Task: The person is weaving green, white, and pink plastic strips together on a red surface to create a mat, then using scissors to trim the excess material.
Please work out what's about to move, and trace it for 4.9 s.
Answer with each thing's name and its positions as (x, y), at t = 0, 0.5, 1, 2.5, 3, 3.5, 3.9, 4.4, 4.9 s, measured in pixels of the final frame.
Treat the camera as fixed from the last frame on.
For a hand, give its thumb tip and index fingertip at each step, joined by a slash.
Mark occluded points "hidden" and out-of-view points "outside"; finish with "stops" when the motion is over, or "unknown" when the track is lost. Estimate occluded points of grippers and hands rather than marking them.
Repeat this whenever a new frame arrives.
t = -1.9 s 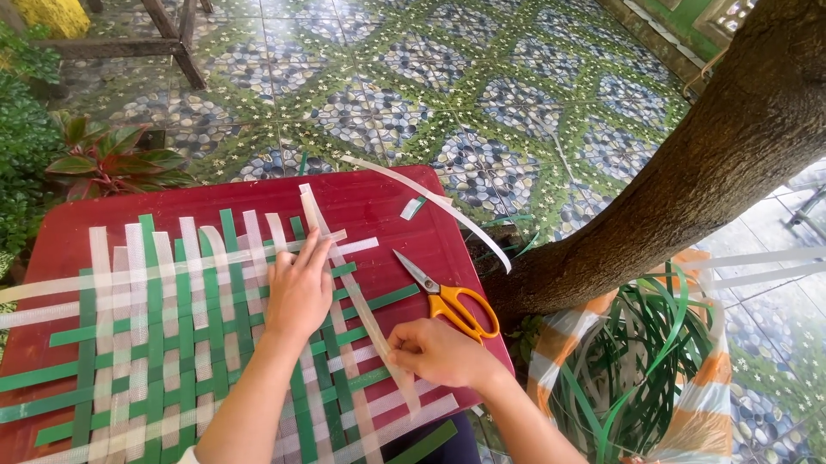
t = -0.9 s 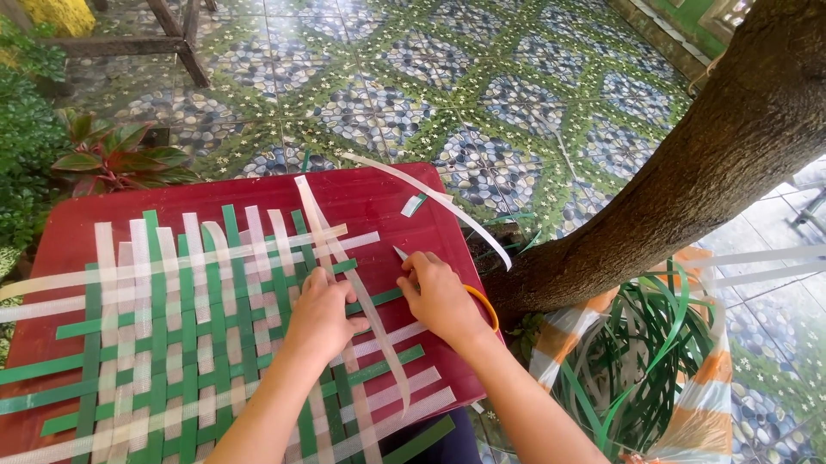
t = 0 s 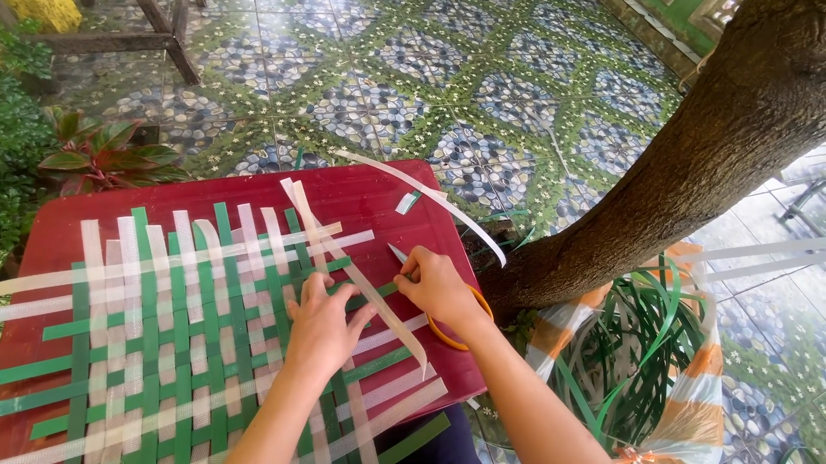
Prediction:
translucent white plastic strip: (370, 293) (371, 289) (376, 263) (372, 280) (358, 281) (354, 283) (350, 286) (354, 301) (348, 308)
left hand: (372, 310)/(357, 297) (378, 313)/(357, 301) (369, 302)/(355, 296) (333, 308)/(340, 290) (353, 311)/(344, 277) (354, 308)/(354, 277) (347, 327)/(351, 284) (360, 335)/(358, 295) (356, 330)/(353, 272)
right hand: (398, 283)/(405, 276) (377, 322)/(391, 309) (423, 283)/(407, 273) (394, 310)/(403, 325) (386, 319)/(395, 329) (381, 321)/(396, 335) (374, 329)/(388, 339) (384, 337)/(392, 341) (389, 370)/(397, 347)

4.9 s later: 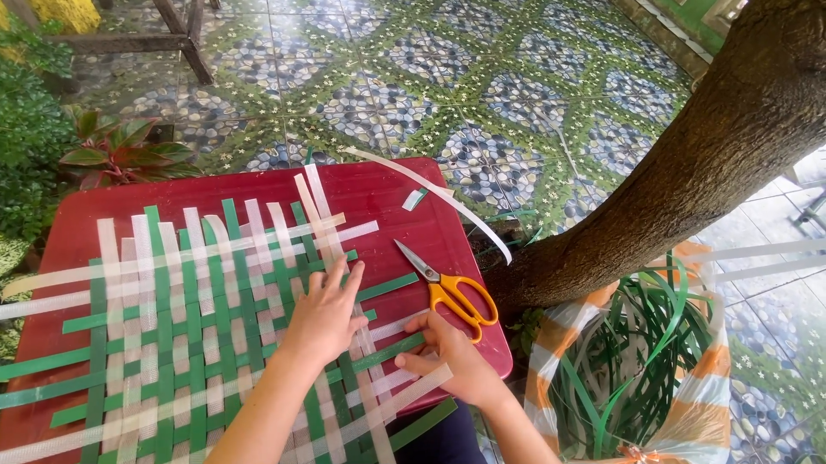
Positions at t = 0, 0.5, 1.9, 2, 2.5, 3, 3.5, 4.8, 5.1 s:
translucent white plastic strip: (356, 299) (359, 302) (367, 307) (366, 307) (366, 304) (367, 306) (367, 304) (384, 271) (385, 271)
left hand: (363, 320)/(362, 264) (375, 329)/(362, 270) (365, 330)/(375, 307) (371, 334)/(376, 307) (383, 338)/(372, 308) (383, 338)/(371, 310) (384, 340)/(372, 306) (388, 340)/(382, 296) (389, 340)/(381, 296)
right hand: (395, 358)/(403, 337) (411, 351)/(411, 330) (421, 392)/(430, 364) (419, 388)/(426, 364) (458, 354)/(439, 342) (425, 302)/(426, 292) (422, 305)/(415, 310) (428, 299)/(418, 300) (431, 295)/(421, 296)

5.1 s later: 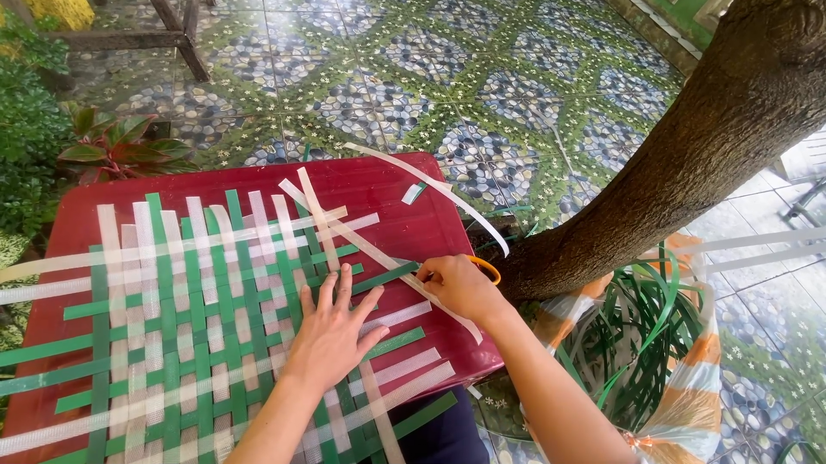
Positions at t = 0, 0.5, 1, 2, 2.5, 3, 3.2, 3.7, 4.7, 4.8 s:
translucent white plastic strip: (385, 262) (384, 262) (381, 281) (373, 284) (373, 284) (365, 290) stops
left hand: (389, 329)/(381, 286) (389, 329)/(381, 287) (390, 329)/(362, 272) (384, 324)/(361, 288) (375, 319)/(362, 313) (373, 320)/(356, 310) (374, 319)/(356, 305) (374, 318)/(354, 291) (380, 318)/(359, 275) (380, 318)/(359, 275)
right hand: (430, 284)/(420, 285) (424, 284)/(419, 287) (400, 297)/(399, 299) (385, 302)/(396, 305) (383, 293)/(393, 306) (370, 303)/(384, 311) (371, 304)/(385, 311) stops

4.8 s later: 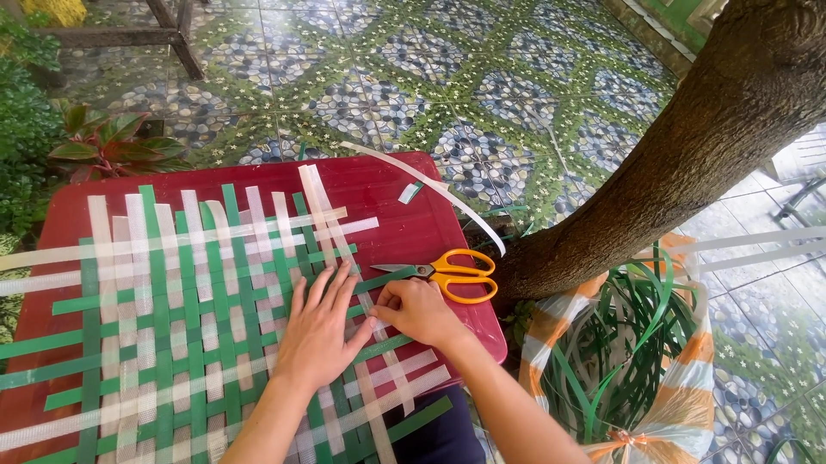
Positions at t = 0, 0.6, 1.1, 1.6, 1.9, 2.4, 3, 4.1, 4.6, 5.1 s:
translucent white plastic strip: (360, 289) (365, 293) (365, 295) (362, 292) (365, 294) (371, 280) (374, 273) (369, 281) (367, 282) (363, 286)
left hand: (377, 317)/(356, 274) (376, 314)/(355, 273) (374, 314)/(355, 273) (376, 312)/(354, 274) (347, 296)/(344, 270) (347, 281)/(342, 269) (345, 279)/(342, 270) (362, 304)/(347, 269) stops
right hand: (369, 309)/(381, 313) (349, 233)/(336, 223) (369, 254)/(338, 232) (366, 262)/(343, 246) (349, 273)/(342, 243) (359, 275)/(349, 243) (369, 268)/(352, 239) (382, 303)/(395, 307) (386, 298)/(385, 309) (378, 306)/(384, 315)

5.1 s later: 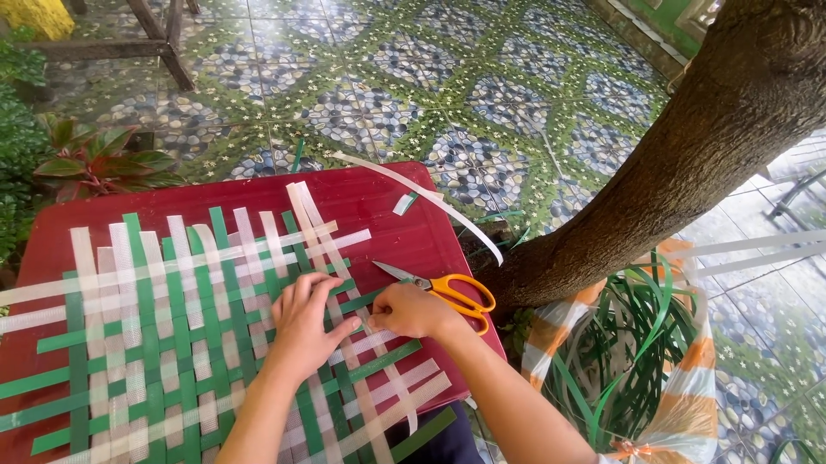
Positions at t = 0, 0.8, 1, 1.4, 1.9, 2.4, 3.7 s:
left hand: (358, 321)/(342, 285) (377, 349)/(354, 292) (359, 337)/(361, 315) (382, 373)/(375, 339) (386, 384)/(376, 358) (385, 385)/(375, 361) (350, 373)/(399, 344)
right hand: (374, 324)/(380, 332) (370, 321)/(380, 328) (370, 321)/(381, 330) (369, 320)/(382, 329) (385, 310)/(397, 329) (414, 347)/(413, 350) (393, 366)/(408, 380)

